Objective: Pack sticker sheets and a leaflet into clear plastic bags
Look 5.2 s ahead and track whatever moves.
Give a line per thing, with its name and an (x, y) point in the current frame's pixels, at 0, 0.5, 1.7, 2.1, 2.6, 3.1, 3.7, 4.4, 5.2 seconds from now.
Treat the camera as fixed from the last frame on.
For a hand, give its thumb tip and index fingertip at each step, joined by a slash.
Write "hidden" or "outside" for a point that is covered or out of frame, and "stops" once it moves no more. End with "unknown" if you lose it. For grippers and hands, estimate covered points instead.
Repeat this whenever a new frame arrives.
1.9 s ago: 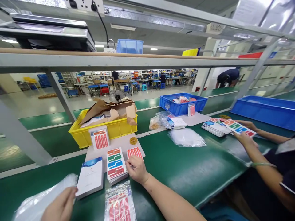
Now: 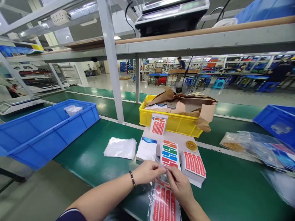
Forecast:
clear plastic bag: (158, 176) (157, 185) (158, 182) (165, 191) (165, 199) (159, 192) (183, 202) stops
clear plastic bag: hidden (134, 170) (137, 179) stops
white and blue leaflet: (147, 149) (147, 149) (147, 149) (147, 149) (146, 148) (150, 142) (171, 186) (171, 184) (178, 193)
multicolour sticker sheet: (170, 155) (170, 155) (170, 155) (170, 155) (170, 155) (170, 155) (169, 152) (175, 141) (166, 176)
left hand: (162, 167)/(159, 175) (164, 158)/(166, 169) (162, 164)/(162, 167) (165, 178)/(163, 181) (161, 205)/(155, 200) (163, 176)/(168, 185) (167, 177)/(175, 180) (166, 172)/(173, 178) (165, 166)/(169, 171)
right hand: (168, 172)/(164, 168) (170, 174)/(164, 166) (168, 173)/(164, 173) (178, 175)/(179, 180) (150, 158)/(148, 152) (159, 149)/(154, 146) (177, 147)/(175, 143) (185, 138)/(186, 143) (192, 172)/(191, 163)

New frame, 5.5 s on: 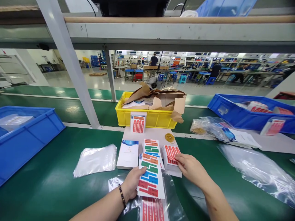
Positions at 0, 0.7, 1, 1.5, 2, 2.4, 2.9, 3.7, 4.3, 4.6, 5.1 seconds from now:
clear plastic bag: (168, 206) (168, 206) (168, 206) (168, 206) (152, 206) (150, 207) (149, 203) (153, 206) (154, 208) (153, 212) (153, 212)
clear plastic bag: (121, 192) (121, 192) (121, 192) (121, 192) (121, 192) (121, 192) (121, 192) (121, 192) (131, 196) (125, 192) (140, 186)
white and blue leaflet: (162, 189) (162, 188) (162, 187) (164, 188) (178, 152) (174, 160) hidden hidden hidden hidden hidden
multicolour sticker sheet: (150, 176) (145, 190) (151, 181) (153, 184) (167, 158) (163, 164) hidden hidden hidden hidden hidden
red sticker sheet: (173, 154) (147, 172) (152, 179) (153, 184) (168, 157) (162, 164) (150, 202) (153, 206) (154, 208) (152, 211) (152, 211)
left hand: (147, 167)/(152, 170) (146, 167)/(152, 166) (150, 173)/(155, 173) (152, 180)/(157, 178) (154, 189)/(157, 186) (152, 181)/(154, 180) (149, 175)/(150, 175) (149, 174)/(149, 176) (137, 183)/(133, 180) (115, 201)/(112, 205) (130, 204)/(125, 208)
right hand: (179, 161)/(174, 159) (152, 188)/(146, 184) (165, 165)/(161, 162) (163, 164)/(164, 166) (172, 155)/(170, 152) (167, 159)/(166, 155) (159, 173)/(159, 178) (155, 175)/(157, 179) (156, 178)/(157, 183) (155, 178)/(155, 182) (152, 185)/(145, 174)

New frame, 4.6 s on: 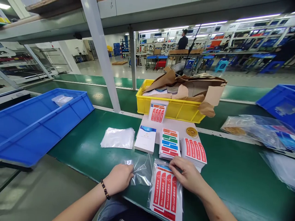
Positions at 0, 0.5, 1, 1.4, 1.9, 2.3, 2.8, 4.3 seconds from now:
clear plastic bag: (140, 170) (157, 172) (166, 171) (164, 173) (158, 167) (161, 181) (152, 188) (170, 190)
white and blue leaflet: (146, 138) (146, 138) (146, 138) (146, 138) (146, 138) (146, 138) (145, 138) (172, 171)
multicolour sticker sheet: (170, 142) (170, 142) (170, 142) (170, 142) (170, 142) (170, 142) (170, 142) (179, 129)
left hand: (132, 174)/(129, 176) (146, 179)/(141, 181) (169, 155)/(168, 162) (168, 163)/(164, 170) (162, 154)/(162, 159) (165, 172)/(164, 173) (167, 199)/(168, 195) (164, 155)/(174, 161)
right hand: (172, 166)/(171, 169) (168, 170)/(161, 160) (170, 168)/(165, 155) (169, 163)/(171, 173) (167, 166)/(163, 162) (180, 171)/(184, 179) (147, 149)/(142, 142) (190, 128)/(188, 129)

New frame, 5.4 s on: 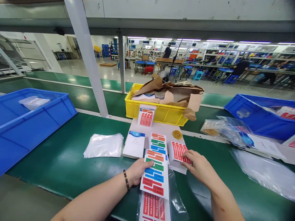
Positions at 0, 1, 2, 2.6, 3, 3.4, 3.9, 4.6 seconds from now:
clear plastic bag: (170, 203) (170, 203) (170, 203) (170, 203) (153, 193) (150, 194) (150, 192) (154, 193)
white and blue leaflet: (166, 181) (155, 186) (161, 194) (167, 192) (190, 148) (180, 157) hidden hidden
multicolour sticker sheet: (154, 173) (152, 163) (155, 168) (156, 179) (176, 150) (169, 159) hidden hidden
red sticker sheet: (180, 152) (153, 167) (155, 169) (156, 176) (177, 148) (167, 160) (150, 193) (154, 193)
left hand: (155, 163)/(159, 161) (154, 160)/(159, 158) (156, 167)/(160, 162) (158, 172)/(162, 166) (156, 174)/(158, 176) (156, 170)/(157, 170) (157, 166)/(157, 165) (157, 168)/(156, 169)
right hand: (184, 161)/(182, 159) (162, 181)/(153, 179) (165, 173)/(161, 162) (166, 161)/(168, 162) (186, 151)/(186, 149) (177, 155)/(176, 153) (163, 177)/(158, 178) (161, 167)/(162, 172)

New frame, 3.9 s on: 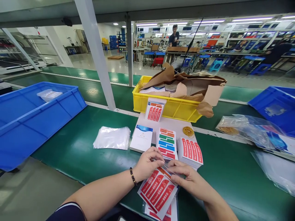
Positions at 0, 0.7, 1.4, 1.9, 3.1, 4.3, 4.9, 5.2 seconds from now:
clear plastic bag: (158, 189) (161, 190) (160, 197) stops
clear plastic bag: hidden hidden hidden hidden (163, 175) (161, 172) (167, 188) (166, 193)
red sticker sheet: (157, 189) (161, 189) (160, 196) stops
left hand: (165, 163)/(165, 162) (165, 164)/(164, 165) outside/(188, 193) (172, 212)/(183, 192) (170, 159)/(166, 166) (163, 166)/(161, 172) (164, 168)/(163, 170) (167, 181)/(164, 182)
right hand: (172, 174)/(166, 175) (169, 164)/(171, 169) (181, 158)/(177, 153) (185, 159)/(181, 155) (172, 166)/(164, 154) (170, 162)/(171, 168) (173, 169)/(174, 176) (171, 156)/(166, 157)

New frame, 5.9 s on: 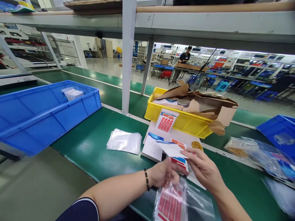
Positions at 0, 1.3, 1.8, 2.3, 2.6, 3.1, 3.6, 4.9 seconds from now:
clear plastic bag: (179, 200) (178, 210) (178, 210) (178, 210) (178, 210) (178, 210) (178, 210) (175, 202)
white and blue leaflet: (171, 149) (179, 188) (192, 200) (190, 197) (190, 198) (189, 172) (198, 193) (211, 171)
multicolour sticker sheet: (180, 157) (201, 164) (180, 184) (179, 183) (179, 183) (177, 173) (186, 178) (195, 167)
red sticker sheet: (204, 166) (204, 166) (204, 166) (203, 166) (203, 165) (177, 172) (185, 180) (192, 168)
left hand: (172, 158)/(187, 174) (177, 166)/(184, 175) (183, 173)/(185, 174) (181, 172)/(183, 173) (182, 172)/(183, 172) (175, 158)/(184, 165) (186, 179)/(189, 179) (183, 180)/(182, 181)
right hand: (187, 160)/(178, 153) (206, 152)/(202, 155) (191, 168)/(190, 173) (204, 175)/(202, 166) (207, 175)/(202, 169) (187, 190)/(177, 182) (199, 172)/(194, 165) (206, 167)/(204, 161)

